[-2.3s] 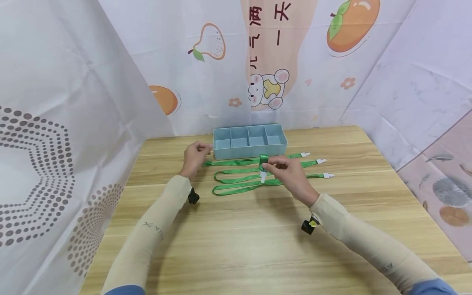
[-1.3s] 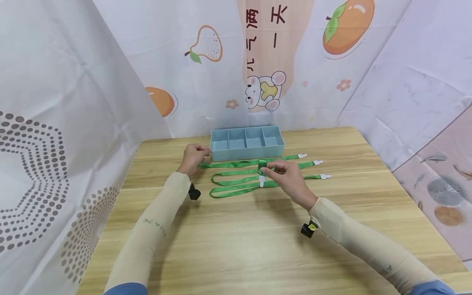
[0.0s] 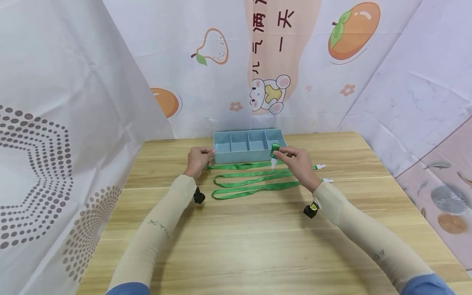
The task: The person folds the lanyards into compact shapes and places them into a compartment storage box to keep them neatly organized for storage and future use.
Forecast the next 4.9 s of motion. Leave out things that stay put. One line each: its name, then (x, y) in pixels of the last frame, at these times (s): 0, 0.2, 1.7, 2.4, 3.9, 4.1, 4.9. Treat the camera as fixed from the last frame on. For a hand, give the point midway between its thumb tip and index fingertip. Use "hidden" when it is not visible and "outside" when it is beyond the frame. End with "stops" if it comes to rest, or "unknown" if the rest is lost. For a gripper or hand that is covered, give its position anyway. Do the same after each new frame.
green lanyard with white clip: (275, 151) (277, 149) (275, 134) (271, 140) stops
right hand: (273, 152) (276, 148) (275, 136) (274, 143) (275, 142) (278, 143) (284, 160)

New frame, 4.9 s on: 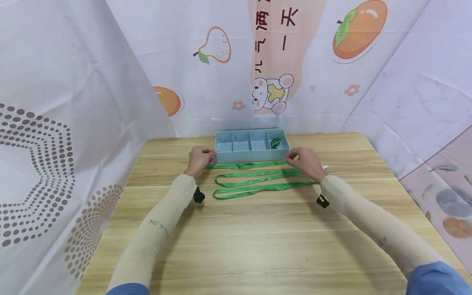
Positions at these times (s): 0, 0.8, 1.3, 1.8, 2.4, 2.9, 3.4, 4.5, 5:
green lanyard with white clip: (268, 188) (268, 188) (268, 188) (267, 188) (265, 188) (263, 188) (260, 185) (253, 177) (252, 176)
left hand: (214, 151) (214, 151) (214, 168) (218, 194) (216, 191) (214, 182) (206, 179) (190, 167) (188, 162)
right hand: (286, 161) (273, 187) (269, 192) (269, 191) (270, 190) (272, 192) (282, 191) (296, 189) (301, 193)

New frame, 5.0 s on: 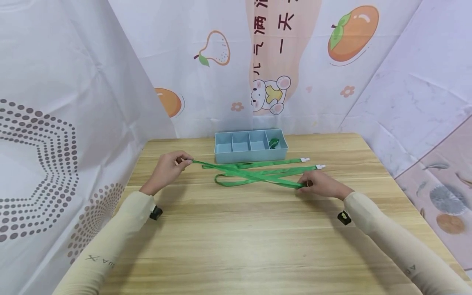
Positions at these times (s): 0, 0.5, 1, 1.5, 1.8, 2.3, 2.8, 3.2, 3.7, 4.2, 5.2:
green lanyard with white clip: (251, 175) (251, 181) (241, 187) (242, 170) (252, 160) (254, 151) (254, 155) (252, 161) (255, 161) (258, 161) (262, 156)
left hand: (189, 161) (199, 145) (218, 137) (216, 119) (203, 123) (207, 152) (237, 179) (250, 186) (258, 187) (261, 194) (258, 189)
right hand: (299, 191) (294, 192) (250, 182) (238, 183) (257, 177) (266, 159) (258, 158) (256, 151) (258, 147) (261, 141) (273, 127)

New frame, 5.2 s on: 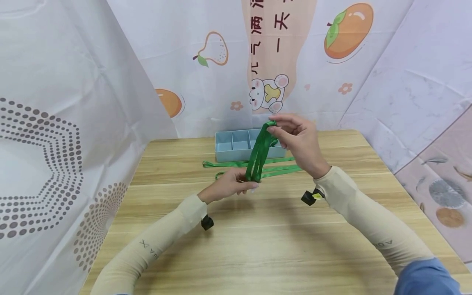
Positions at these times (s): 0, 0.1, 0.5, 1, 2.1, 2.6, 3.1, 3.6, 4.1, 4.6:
green lanyard with white clip: (260, 153) (259, 154) (260, 160) (258, 156) (261, 152) (241, 167) (256, 183) (255, 187) (255, 193) (252, 196)
left hand: (257, 186) (257, 187) (261, 186) (257, 184) (236, 170) (236, 172) (242, 180) stops
right hand: (269, 124) (268, 126) (264, 133) (267, 132) (293, 136) (286, 160) (246, 185) (248, 182) (251, 190) (248, 190)

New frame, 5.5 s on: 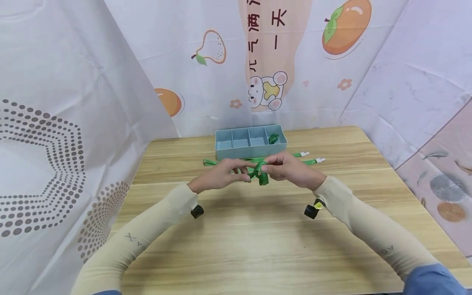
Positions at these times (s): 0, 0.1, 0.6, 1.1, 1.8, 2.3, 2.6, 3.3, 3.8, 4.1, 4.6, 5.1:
green lanyard with white clip: (260, 171) (260, 172) (261, 171) (261, 173) (261, 171) (260, 167) (260, 167) (255, 159) (255, 167) (256, 177) stops
left hand: (252, 174) (256, 178) (262, 183) (258, 186) (259, 185) (259, 181) (259, 185) (248, 171) (251, 178) (252, 187) (253, 188) (253, 183)
right hand: (260, 172) (259, 170) (260, 165) (261, 163) (261, 168) (259, 159) (258, 158) (264, 152) (251, 171) (257, 179) (255, 177) (255, 175)

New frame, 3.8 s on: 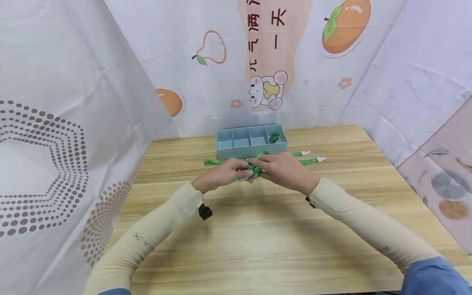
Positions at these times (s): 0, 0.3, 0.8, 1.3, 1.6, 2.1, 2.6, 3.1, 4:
green lanyard with white clip: (256, 166) (257, 176) (258, 177) (257, 173) (257, 165) (254, 166) (251, 162) stops
left hand: (251, 177) (253, 186) (254, 187) (254, 182) (256, 170) (254, 173) (254, 169) (251, 168) (249, 171)
right hand: (252, 170) (258, 177) (256, 176) (255, 174) (255, 163) (252, 163) (251, 160) (250, 167) (252, 166)

